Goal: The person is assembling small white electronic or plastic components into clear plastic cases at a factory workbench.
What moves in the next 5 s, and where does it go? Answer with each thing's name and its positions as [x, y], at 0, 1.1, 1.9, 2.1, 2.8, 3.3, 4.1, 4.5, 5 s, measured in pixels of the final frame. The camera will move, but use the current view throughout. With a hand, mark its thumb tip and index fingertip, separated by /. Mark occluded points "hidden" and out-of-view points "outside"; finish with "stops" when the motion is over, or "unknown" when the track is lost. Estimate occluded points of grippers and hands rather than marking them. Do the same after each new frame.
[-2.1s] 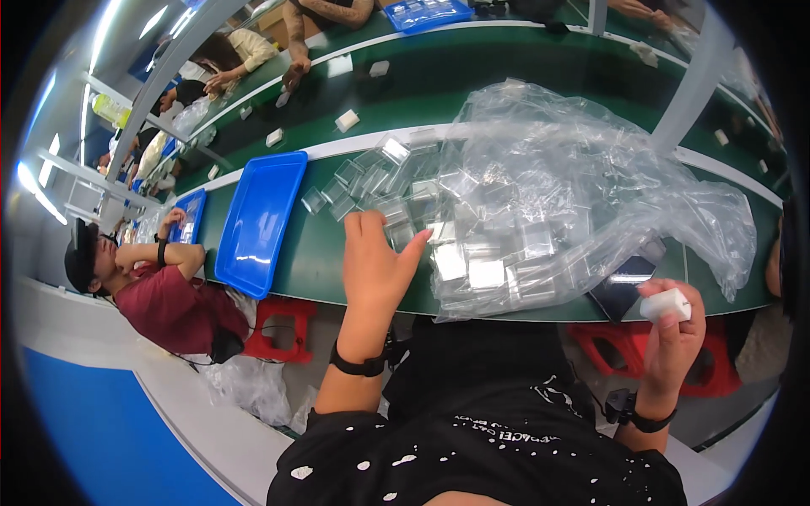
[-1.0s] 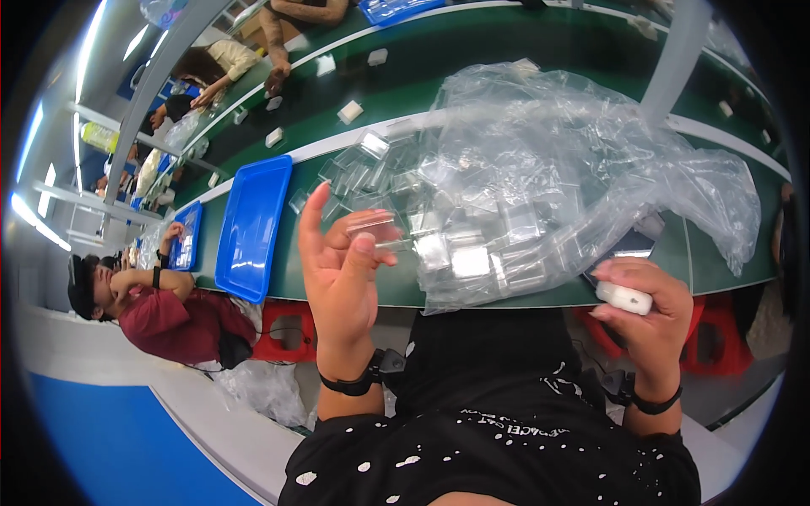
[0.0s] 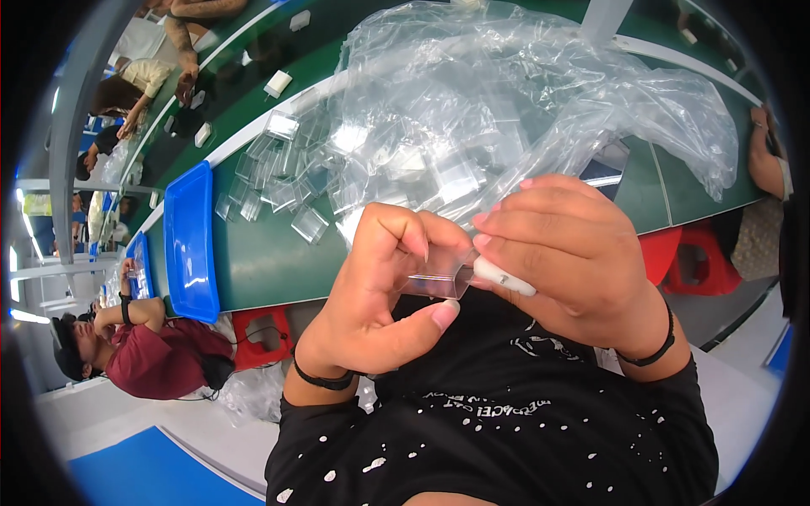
white charger plug: [504, 277] [470, 277] [486, 254] [483, 261] [477, 262] [473, 266] [454, 273] [458, 289] [470, 274]
left hand: [446, 310]/[419, 248] [479, 322]/[439, 260] [469, 303]/[436, 276] [467, 302]/[423, 271] [458, 316]/[427, 231] [453, 302]/[428, 239] [440, 297]/[431, 269] [425, 307]/[435, 284] [429, 285]/[454, 262]
right hand: [489, 283]/[490, 247] [487, 299]/[487, 277] [513, 273]/[485, 193] [487, 276]/[473, 217] [498, 293]/[472, 221] [484, 289]/[465, 235] [475, 294]/[460, 248] [486, 310]/[477, 274] [497, 292]/[492, 259]

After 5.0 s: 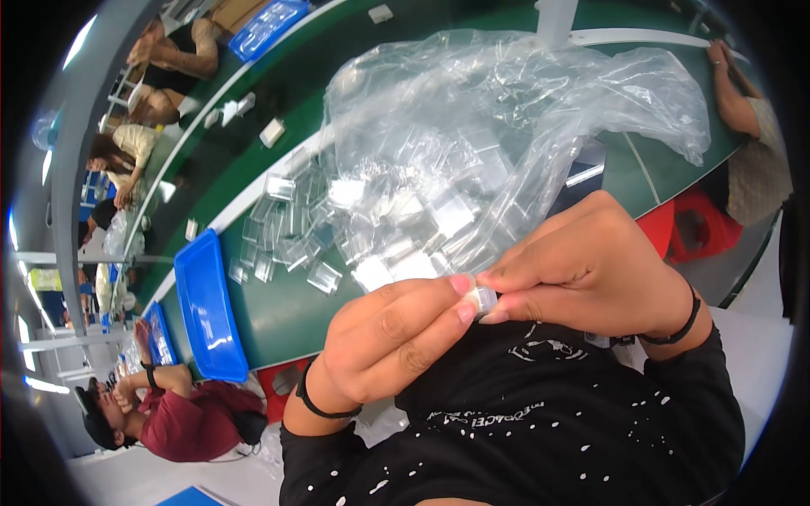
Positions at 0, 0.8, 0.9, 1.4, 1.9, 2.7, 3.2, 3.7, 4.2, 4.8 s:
white charger plug: [480, 301] [479, 243] [461, 248] [406, 248] [412, 249] [365, 195] [357, 265] [358, 220] [382, 282] [389, 266]
clear plastic case: hidden [441, 251] [423, 253] [380, 244] [389, 247] [354, 208] [347, 271] [352, 234] [380, 294] [390, 279]
left hand: [446, 318]/[464, 294] [419, 320]/[405, 227] [379, 323]/[376, 249] [302, 326]/[306, 267] [308, 329]/[310, 282] [310, 304]/[198, 254] [311, 381]/[173, 339] [327, 328]/[163, 316] [281, 381]/[175, 324] [284, 364]/[178, 367]
right hand: [505, 311]/[496, 285] [481, 319]/[466, 262] [450, 319]/[423, 265] [377, 350]/[322, 288] [393, 336]/[353, 320] [328, 349]/[279, 287] [292, 372]/[239, 281] [299, 353]/[240, 258] [315, 396]/[237, 325] [290, 422]/[241, 284]

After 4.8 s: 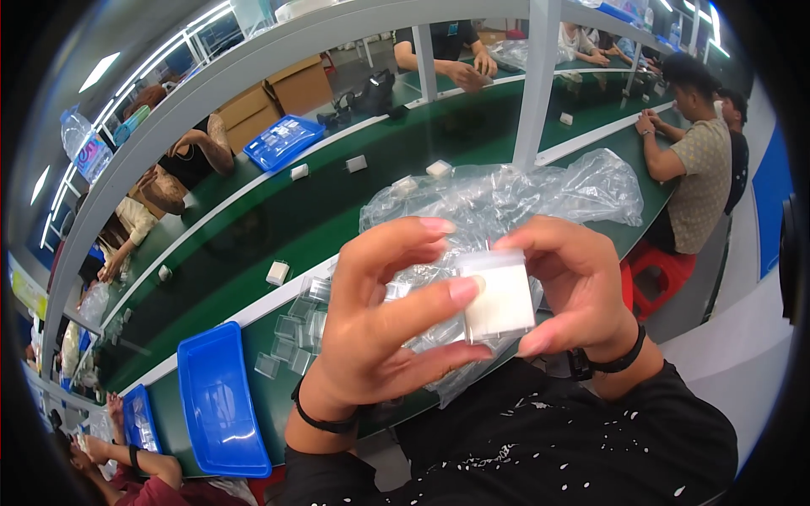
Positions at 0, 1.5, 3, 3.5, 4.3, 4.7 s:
white charger plug: [496, 295] [497, 310] [500, 147] [475, 149] stops
clear plastic case: [497, 304] [497, 303] [500, 147] [475, 149] stops
left hand: [478, 335]/[474, 282] [494, 351]/[492, 273] [496, 343]/[484, 303] [480, 346]/[473, 320] [452, 359]/[451, 335] [439, 367]/[448, 325]
right hand: [512, 354]/[492, 248] [494, 348]/[496, 247] [555, 165]/[560, 126] [560, 233]/[556, 226] [498, 172]/[476, 167] [554, 166]/[566, 172]

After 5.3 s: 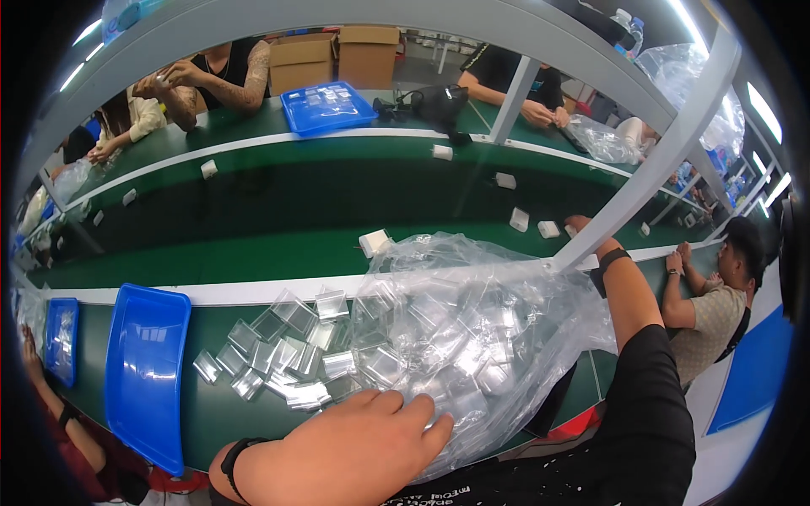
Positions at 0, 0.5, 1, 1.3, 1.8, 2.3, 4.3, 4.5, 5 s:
white charger plug: [572, 230] [651, 274] [593, 458] outside outside outside [581, 430] [584, 427] [565, 428]
clear plastic case: [320, 419] [320, 419] [320, 419] [320, 419] [320, 419] [322, 419] [510, 400] [502, 411] [502, 419]
left hand: [411, 462]/[437, 427] [449, 456]/[478, 421] [545, 472]/[573, 449] [544, 494]/[559, 474] [549, 491]/[550, 473] [340, 435]/[316, 441] [508, 425]/[531, 395] [501, 428]/[525, 402] [507, 435]/[516, 419]
right hand: [570, 232]/[565, 224] [632, 267]/[632, 253] [564, 474]/[579, 445] [569, 500]/[572, 461] [581, 494]/[561, 466] [579, 469]/[563, 434] [536, 443]/[560, 409] [540, 436]/[562, 407] [538, 428]/[551, 404]

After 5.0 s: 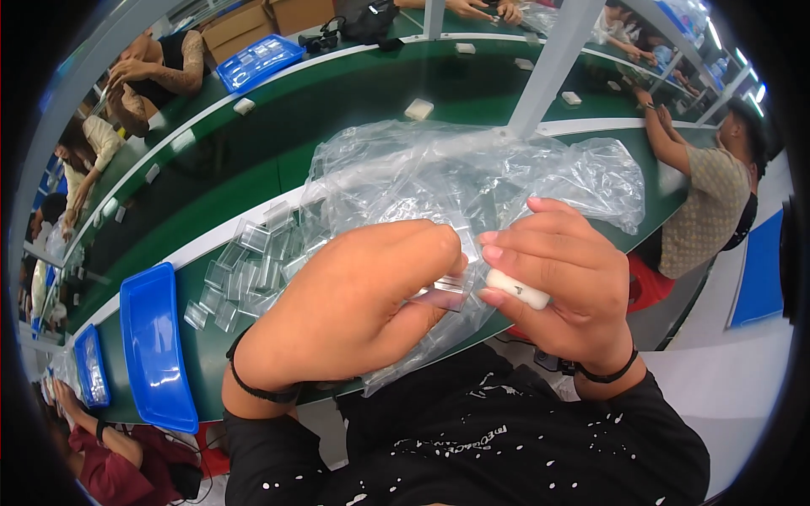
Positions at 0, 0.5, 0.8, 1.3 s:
white charger plug: [518, 290] [505, 292] [495, 289] [464, 268]
left hand: [444, 305]/[444, 280] [443, 301]/[452, 268] [432, 300]/[446, 264] [468, 304]/[453, 250]
right hand: [492, 297]/[489, 258] [483, 296]/[487, 261] [479, 290]/[482, 259] [481, 281]/[471, 239]

